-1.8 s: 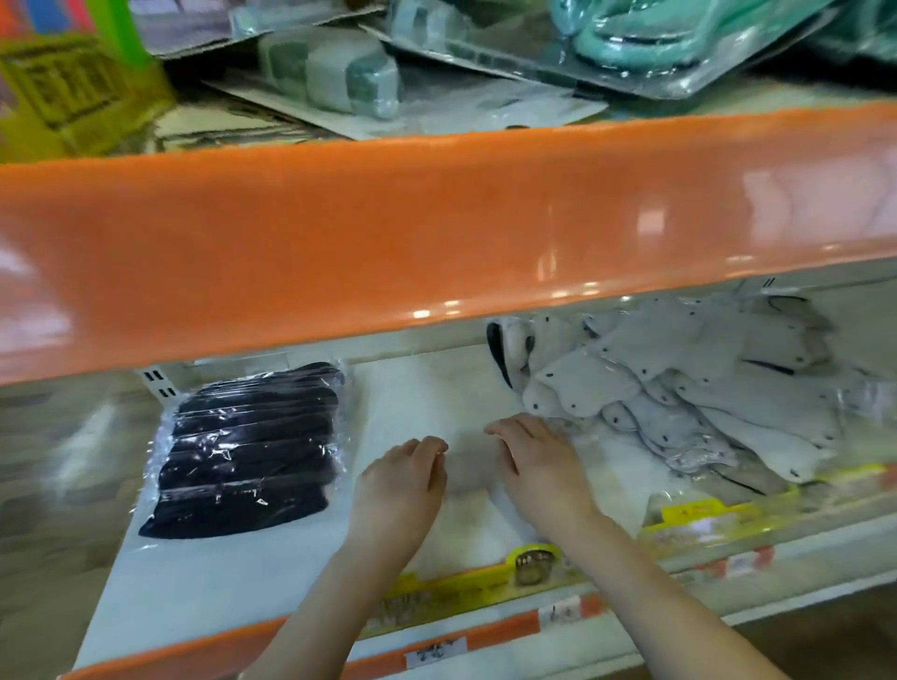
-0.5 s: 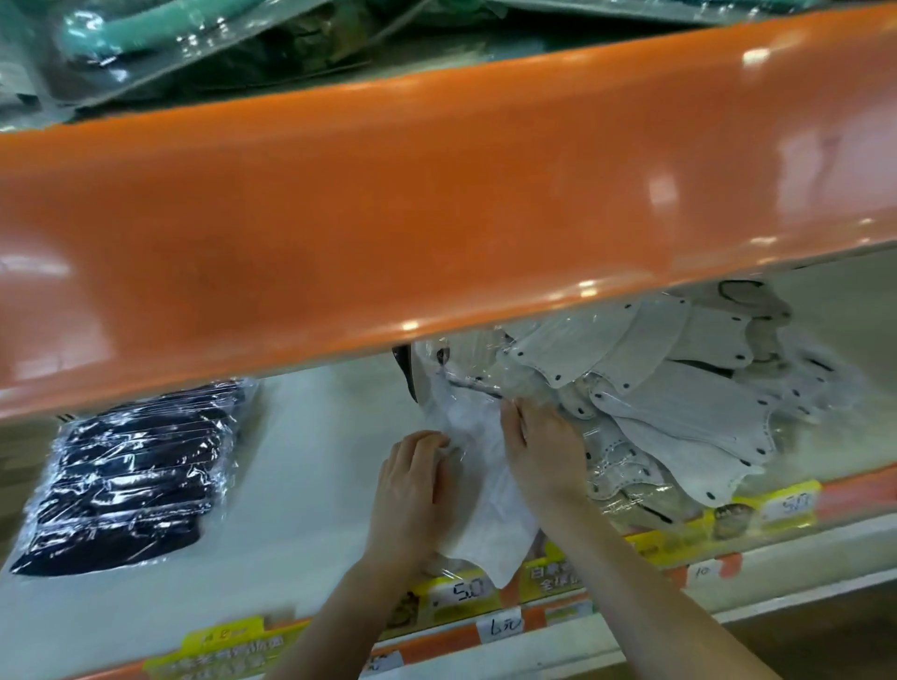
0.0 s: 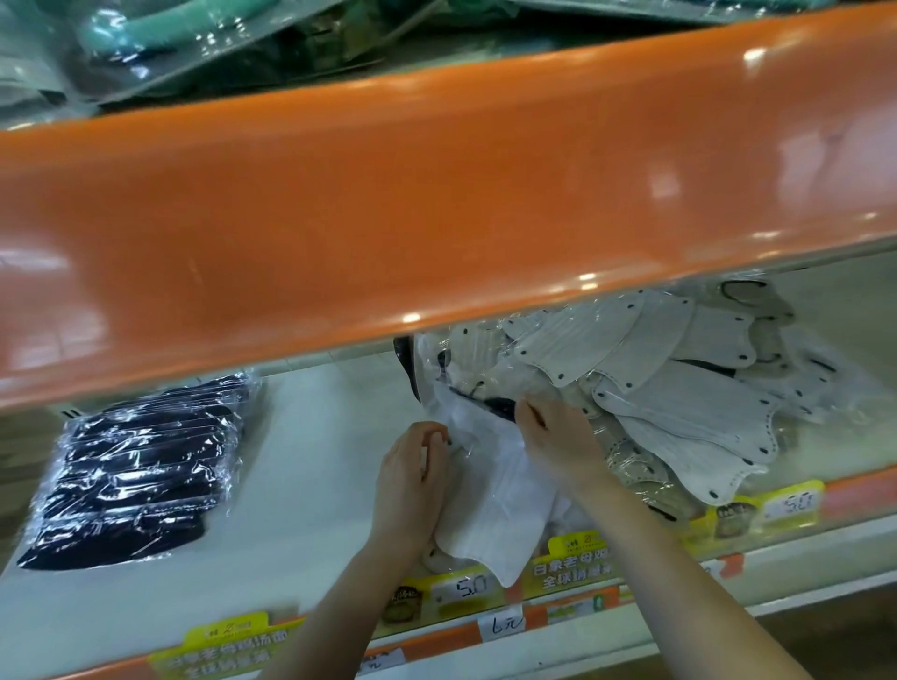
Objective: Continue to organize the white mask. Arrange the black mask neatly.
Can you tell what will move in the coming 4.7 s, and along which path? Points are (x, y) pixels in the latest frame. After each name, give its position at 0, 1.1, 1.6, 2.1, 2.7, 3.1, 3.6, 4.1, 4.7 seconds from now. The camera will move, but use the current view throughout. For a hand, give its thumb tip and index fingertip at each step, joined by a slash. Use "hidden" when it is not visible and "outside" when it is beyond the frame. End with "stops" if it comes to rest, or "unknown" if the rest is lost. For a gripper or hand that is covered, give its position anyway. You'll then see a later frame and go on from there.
black mask in clear wrapper: (493, 408) (483, 446) (431, 443) (290, 432) (228, 504) (152, 526) (112, 527) (134, 535) (114, 533)
left hand: (434, 433)/(446, 431) (479, 461)/(487, 470) (411, 464)/(400, 489) (201, 447)/(206, 445) (126, 498)/(119, 483) (56, 543)/(66, 530) (31, 544)/outside (112, 569)/(130, 543) (131, 531)/(147, 512)
right hand: (525, 409)/(539, 434) (468, 449)/(472, 431) (474, 429)/(481, 412) (334, 502)/(355, 418) (289, 500)/(272, 507) (166, 595)/(198, 513) (193, 536)/(158, 516) (177, 560)/(171, 525) (179, 525)/(188, 523)

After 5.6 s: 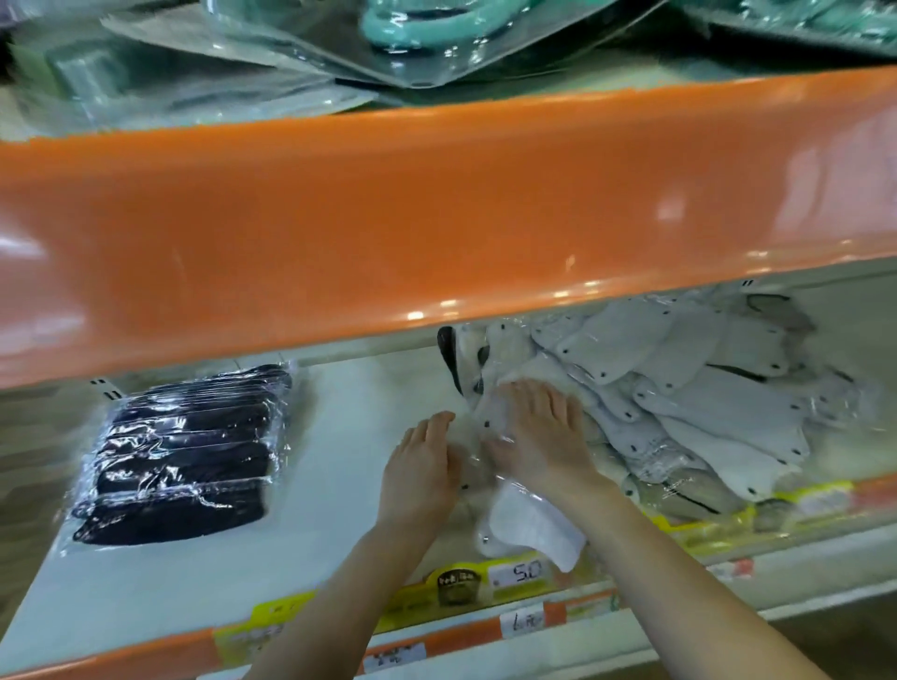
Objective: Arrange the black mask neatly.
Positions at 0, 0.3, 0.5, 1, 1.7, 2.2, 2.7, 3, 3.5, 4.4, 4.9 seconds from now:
black mask in clear wrapper: hidden hidden (489, 368) (516, 377) (501, 382) (502, 382) (479, 374) (383, 394) (276, 458) (154, 533) (160, 516)
left hand: (444, 442)/(448, 405) (463, 416)/(468, 388) (470, 397)/(466, 372) (481, 397)/(486, 402) (501, 387)/(496, 395) (492, 382)/(494, 393) (453, 372)/(450, 383) (324, 393)/(326, 393) (201, 482)/(195, 465) (153, 566)/(156, 576) (187, 561)/(161, 573)
right hand: (483, 431)/(505, 385) (502, 416)/(521, 384) (528, 398)/(528, 390) (563, 359)/(565, 395) (530, 399)/(527, 377) (521, 398)/(515, 390) (509, 407)/(525, 372) (462, 420)/(497, 360) (365, 437)/(386, 424) (254, 487)/(232, 462) (211, 563)/(202, 530)

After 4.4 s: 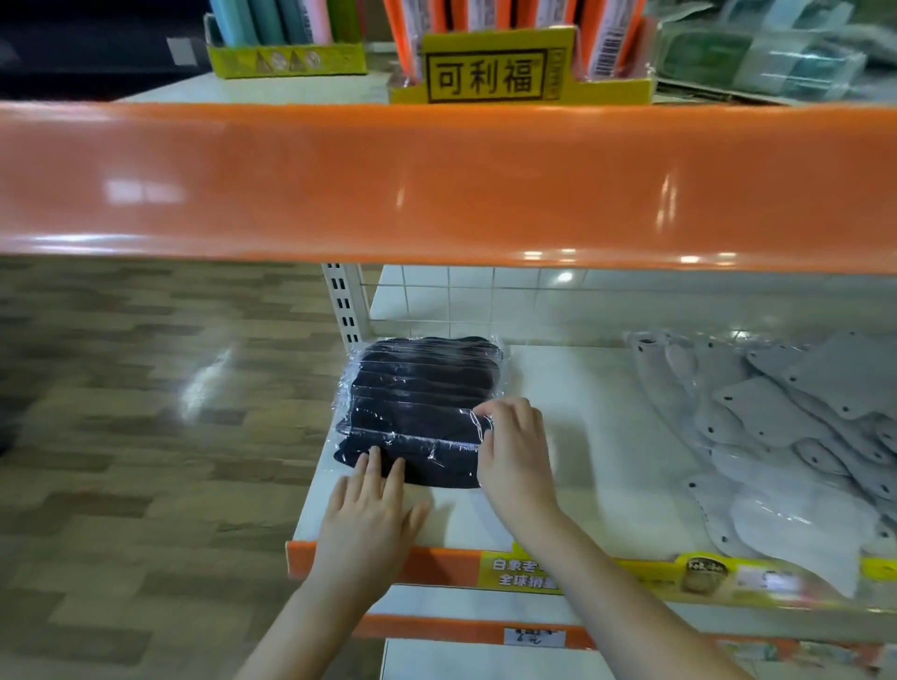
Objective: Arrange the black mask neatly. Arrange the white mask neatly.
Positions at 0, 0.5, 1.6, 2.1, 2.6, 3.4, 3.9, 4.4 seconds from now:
black mask in clear wrapper: (411, 458) (406, 447) (367, 452) stops
black mask in clear wrapper: hidden hidden hidden hidden (695, 364) (696, 387) (714, 380) (629, 380)
left hand: (419, 485)/(391, 497) (432, 489)/(392, 496) (666, 427)/(668, 406) (668, 404)/(655, 384) (719, 403)/(724, 401) (682, 393)/(662, 377) (700, 400)/(703, 410) (582, 390)/(600, 382)
right hand: (493, 440)/(477, 413) (445, 498)/(439, 467) (705, 435)/(682, 420) (714, 432)/(710, 400) (745, 382)/(742, 385) (768, 407)/(789, 423) (772, 403)/(788, 415) (695, 408)/(702, 390)

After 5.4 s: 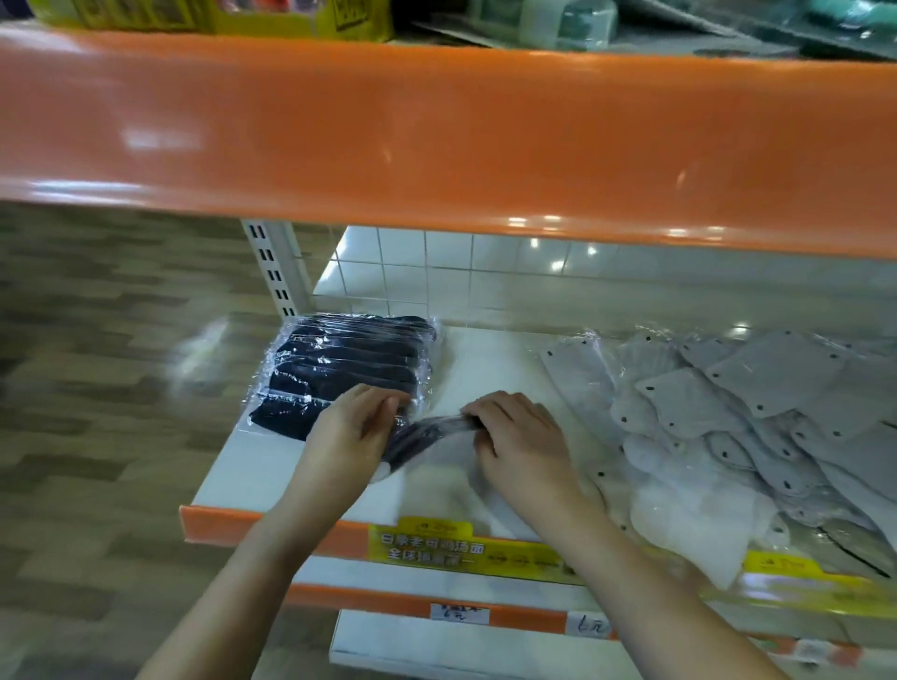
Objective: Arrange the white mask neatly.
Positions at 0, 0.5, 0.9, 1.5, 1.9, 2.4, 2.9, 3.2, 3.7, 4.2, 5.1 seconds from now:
black mask in clear wrapper: (425, 436) (337, 422) (335, 428) (337, 423) (339, 425) (318, 428) stops
left hand: (396, 399)/(406, 399) (297, 431)/(328, 409) (267, 467)/(300, 442) (308, 447)/(301, 427) (321, 442)/(313, 414) (361, 439)/(376, 426) (533, 451)/(541, 444) (607, 470)/(610, 462) (724, 473)/(724, 469) (703, 476)/(698, 459) (666, 419)/(666, 381)
right hand: (482, 431)/(469, 419) (380, 425)/(362, 407) (378, 474)/(358, 455) (358, 452)/(359, 439) (366, 464)/(368, 440) (423, 444)/(420, 439) (595, 454)/(592, 445) (658, 470)/(674, 446) (717, 469)/(753, 449) (731, 476)/(758, 464) (824, 428)/(796, 427)

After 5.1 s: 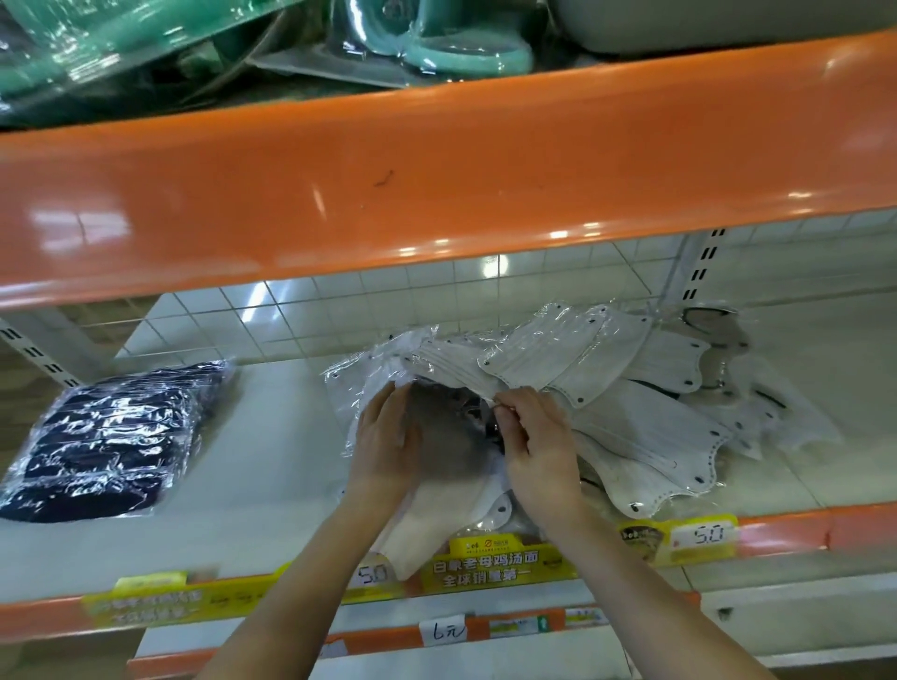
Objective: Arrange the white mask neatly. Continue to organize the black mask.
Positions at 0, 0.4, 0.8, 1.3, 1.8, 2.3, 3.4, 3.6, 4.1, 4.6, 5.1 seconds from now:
black mask in clear wrapper: (460, 418) (481, 386) (463, 400) (393, 415) (343, 452) (221, 443) (119, 494) (119, 493) (122, 487) (80, 502) (80, 502)
left hand: (408, 421)/(410, 383) (406, 416)/(405, 392) (399, 396)/(402, 401) (333, 439)/(336, 425) (265, 446)/(250, 427) (149, 460)/(157, 457) (29, 530)/(70, 511) (49, 526)/(74, 507) (66, 516)/(84, 502) (135, 488)/(165, 481) (314, 473)/(340, 469)
right hand: (503, 406)/(493, 408) (548, 357)/(528, 369) (527, 371)/(513, 388) (499, 405)/(500, 383) (402, 468)/(381, 445) (239, 445)/(231, 430) (128, 540)/(112, 516) (108, 529)/(115, 508) (89, 524)/(119, 508) (168, 497)/(187, 493) (377, 460)/(379, 449)

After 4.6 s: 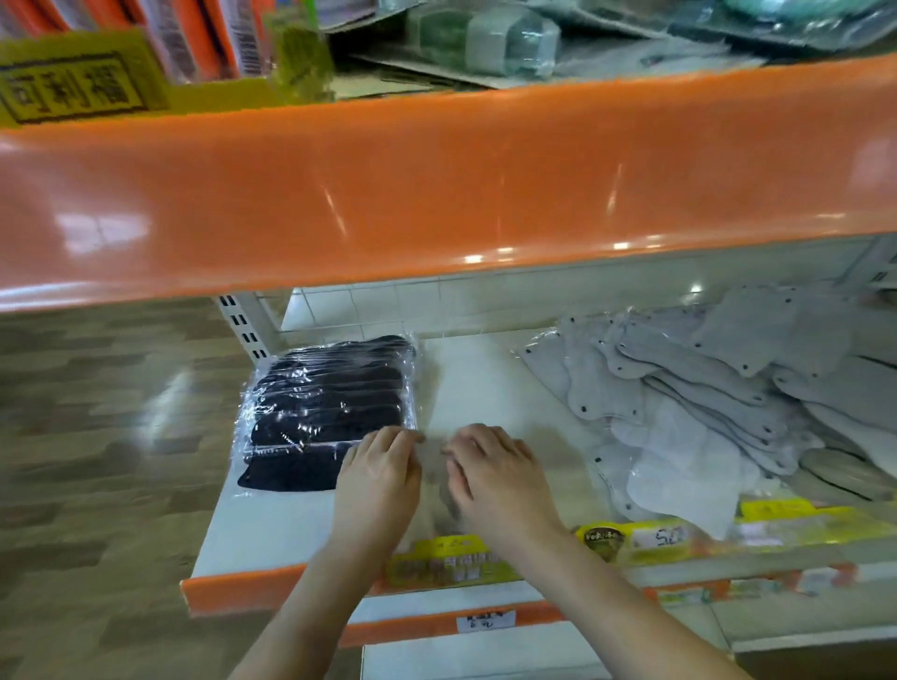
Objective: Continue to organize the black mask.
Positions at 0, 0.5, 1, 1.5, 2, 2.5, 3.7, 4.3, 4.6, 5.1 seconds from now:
black mask in clear wrapper: hidden hidden hidden hidden (714, 407) (753, 411) (617, 422) (513, 416) (392, 421) (319, 445)
left hand: (406, 454)/(416, 448) (591, 440)/(599, 438) (692, 429)/(695, 428) (696, 440)/(693, 431) (684, 412)/(666, 386) (669, 390)/(676, 399) (560, 433)/(571, 420) (478, 454)/(475, 426) (340, 438)/(340, 440) (264, 489)/(268, 455)
right hand: (455, 461)/(453, 459) (651, 428)/(637, 420) (726, 430)/(742, 406) (729, 444)/(743, 432) (758, 417)/(748, 420) (800, 391)/(805, 385) (671, 459)/(674, 413) (574, 418)/(557, 414) (462, 424)/(439, 412) (399, 470)/(362, 455)

